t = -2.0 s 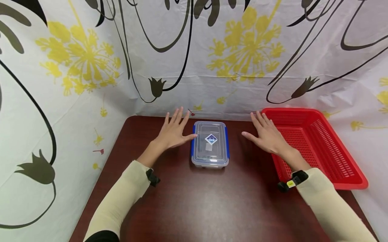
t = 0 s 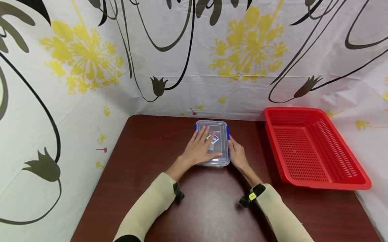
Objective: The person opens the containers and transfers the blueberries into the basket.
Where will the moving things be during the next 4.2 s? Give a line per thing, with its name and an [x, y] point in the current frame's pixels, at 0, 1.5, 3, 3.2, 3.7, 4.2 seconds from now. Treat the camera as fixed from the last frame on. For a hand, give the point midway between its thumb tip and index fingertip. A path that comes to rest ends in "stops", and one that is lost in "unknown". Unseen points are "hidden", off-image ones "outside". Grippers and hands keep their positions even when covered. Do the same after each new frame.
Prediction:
left hand: [221, 142] [203, 128] [197, 136] [197, 136] [194, 139] [196, 141]
right hand: [232, 137] [230, 133] [208, 137] stops

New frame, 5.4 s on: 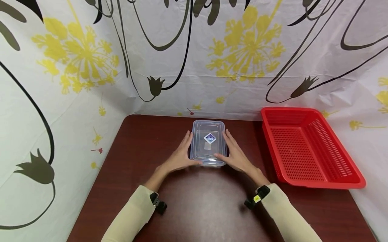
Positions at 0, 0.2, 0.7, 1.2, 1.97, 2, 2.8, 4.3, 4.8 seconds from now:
clear plastic lid with diamond label: [209, 143] [209, 143] [209, 142] [209, 141] [198, 134] [197, 134] [165, 133] [158, 147] [158, 147]
left hand: [201, 147] [200, 150] [201, 150] [201, 150] [190, 143] [189, 142] [155, 141] [150, 155] [149, 152]
right hand: [222, 144] [223, 149] [222, 152] [222, 152] [212, 145] [211, 144] [176, 143] [167, 157] [161, 160]

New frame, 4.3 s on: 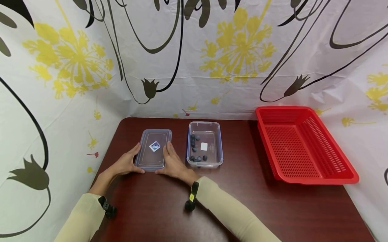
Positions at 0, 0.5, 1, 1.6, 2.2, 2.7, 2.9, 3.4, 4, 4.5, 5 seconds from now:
blueberry: [205, 158] [205, 158] [205, 158] [205, 158] [205, 158] [205, 158] [205, 158] [204, 157] [204, 157] [212, 145] [244, 125]
left hand: [146, 158] [145, 154] [150, 149] [166, 144] [184, 144] [195, 145] stops
right hand: [163, 159] [157, 163] [175, 161] [208, 151] [211, 153] [210, 156] [209, 157] [208, 158] [206, 155] [216, 145] [248, 126]

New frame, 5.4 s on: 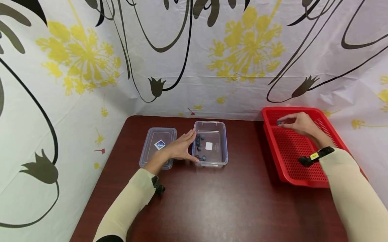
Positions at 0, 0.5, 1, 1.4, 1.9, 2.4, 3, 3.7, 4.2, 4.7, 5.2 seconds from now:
blueberry: [279, 123] [284, 135] [285, 140] stops
blueberry: [204, 158] [204, 158] [204, 158] [204, 158] [204, 158] [204, 158] [204, 158] [204, 158] [203, 156] [214, 144] [245, 127]
right hand: [283, 124] [287, 137] [288, 140] [287, 131] [264, 123] [233, 131] [212, 149] [208, 158] [207, 157] [218, 144] [249, 129]

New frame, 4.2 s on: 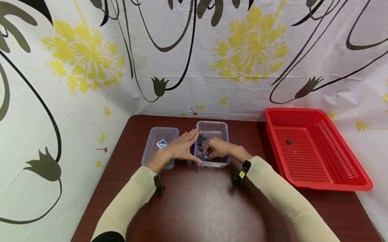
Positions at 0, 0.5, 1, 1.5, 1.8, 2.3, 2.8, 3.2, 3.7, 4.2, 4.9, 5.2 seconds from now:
blueberry: [206, 157] [216, 144] [248, 128] [281, 122] [292, 130] [297, 142] [297, 144] stops
right hand: [209, 157] [220, 145] [252, 130] [286, 124] [296, 132] [301, 143] [302, 144] [298, 134] [267, 129] [234, 139] [215, 155] [213, 160]

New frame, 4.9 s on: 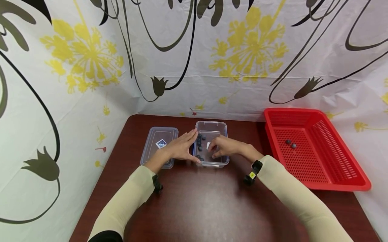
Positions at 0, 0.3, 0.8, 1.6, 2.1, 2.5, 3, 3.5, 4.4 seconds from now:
blueberry: [201, 159] [201, 159] [203, 159] [208, 152] [231, 138] [256, 127] [284, 128] [297, 139] [296, 143]
right hand: [214, 155] [212, 159] [210, 161] [214, 154] [236, 141] [260, 129] [290, 129] [302, 140] [297, 135]

